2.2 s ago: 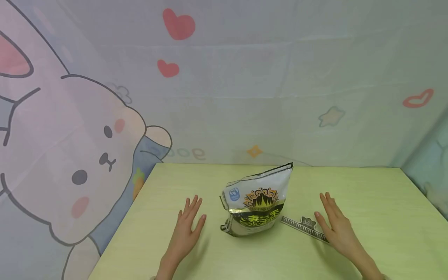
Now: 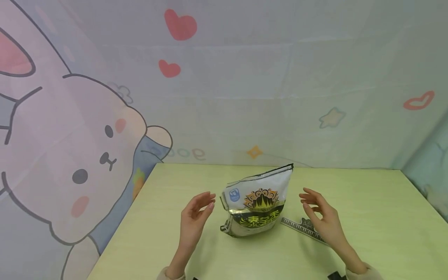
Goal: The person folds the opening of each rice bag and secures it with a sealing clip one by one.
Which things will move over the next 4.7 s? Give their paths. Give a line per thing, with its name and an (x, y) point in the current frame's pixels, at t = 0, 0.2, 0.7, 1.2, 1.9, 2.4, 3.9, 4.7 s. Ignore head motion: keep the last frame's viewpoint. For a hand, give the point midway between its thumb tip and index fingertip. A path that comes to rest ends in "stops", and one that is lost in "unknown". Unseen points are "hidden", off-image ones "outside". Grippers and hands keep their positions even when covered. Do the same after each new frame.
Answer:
left hand: (212, 195) (213, 196) (218, 198) (219, 198) (221, 198) (222, 199) (230, 198) (229, 198)
right hand: (297, 193) (295, 192) (290, 192) (280, 188) (270, 184) (261, 181) (238, 181) (235, 182)

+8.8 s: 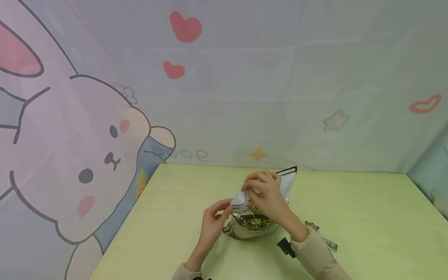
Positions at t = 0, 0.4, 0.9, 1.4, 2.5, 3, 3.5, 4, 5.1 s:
right hand: (243, 186) (240, 186) (239, 186) (241, 184) (242, 184) (243, 184) (248, 185) (250, 187) (260, 197)

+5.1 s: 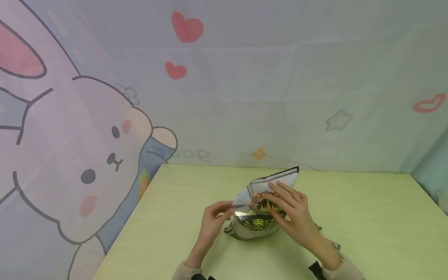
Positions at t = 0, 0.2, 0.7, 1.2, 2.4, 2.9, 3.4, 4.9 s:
right hand: (261, 199) (266, 200) (277, 208) (280, 213) (301, 212) (304, 213) (303, 215) (303, 221)

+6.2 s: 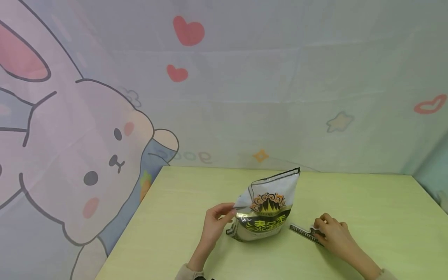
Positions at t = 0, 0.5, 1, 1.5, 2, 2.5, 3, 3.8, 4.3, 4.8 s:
metal sealing clip: (313, 235) (314, 235) (318, 232) (319, 230) (320, 224) (324, 220) (326, 213) (327, 203) (319, 196) (312, 190)
right hand: (307, 227) (306, 228) (310, 226) (310, 220) (313, 218) (317, 213) (321, 206) (323, 196) (317, 192) (310, 186)

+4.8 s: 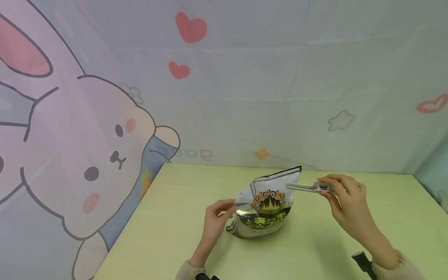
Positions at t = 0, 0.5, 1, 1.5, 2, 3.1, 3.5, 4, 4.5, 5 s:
metal sealing clip: (315, 187) (306, 184) (298, 181) (290, 176) (283, 172) (272, 173) (269, 174) (267, 175) (261, 178) (254, 183)
right hand: (312, 184) (302, 181) (295, 178) (290, 174) (281, 167) (269, 168) (265, 167) (262, 166) (255, 170) (249, 177)

